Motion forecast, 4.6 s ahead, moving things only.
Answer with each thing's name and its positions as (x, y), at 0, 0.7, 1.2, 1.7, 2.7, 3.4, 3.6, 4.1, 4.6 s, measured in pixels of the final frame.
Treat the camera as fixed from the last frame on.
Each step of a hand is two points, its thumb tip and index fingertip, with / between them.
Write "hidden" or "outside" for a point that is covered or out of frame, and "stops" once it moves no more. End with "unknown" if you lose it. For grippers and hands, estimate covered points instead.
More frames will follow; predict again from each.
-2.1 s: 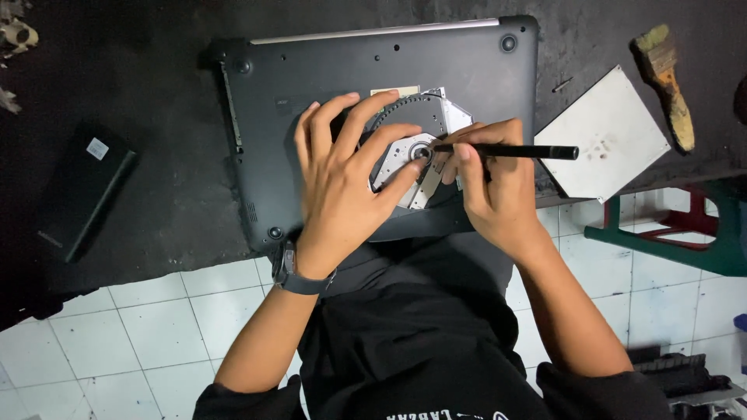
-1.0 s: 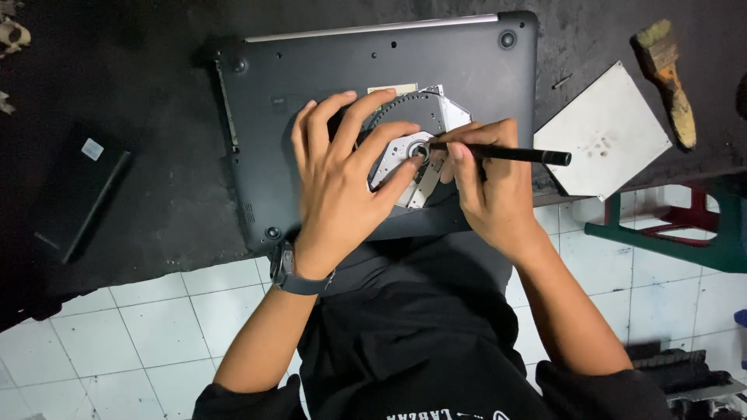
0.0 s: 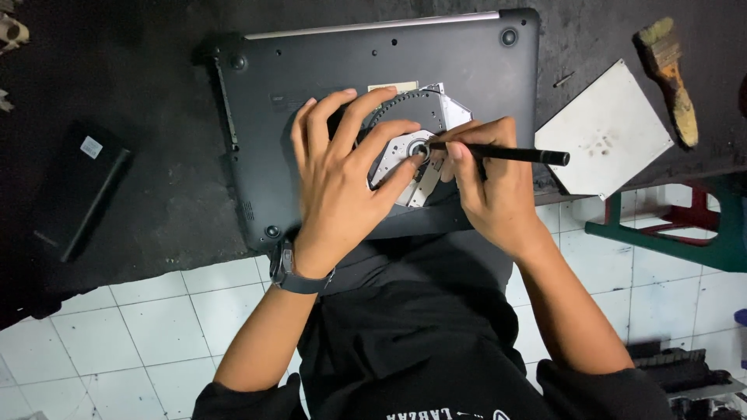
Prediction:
black pen-shaped tool: (500, 153) (510, 148) (501, 151) (500, 152) (517, 144) (525, 155) (517, 151) (515, 146) (512, 142)
left hand: (414, 153)/(415, 131) (417, 150)/(416, 123) (414, 153)/(415, 122) (414, 152)/(415, 121) (381, 135)/(407, 111) (415, 200)/(388, 118) stops
right hand: (457, 145)/(462, 146) (467, 140)/(475, 143) (458, 143)/(465, 144) (457, 145)/(463, 146) (474, 137)/(460, 154) (483, 141)/(485, 138) (476, 142)/(483, 143) (473, 139)/(485, 139) (469, 142)/(482, 137)

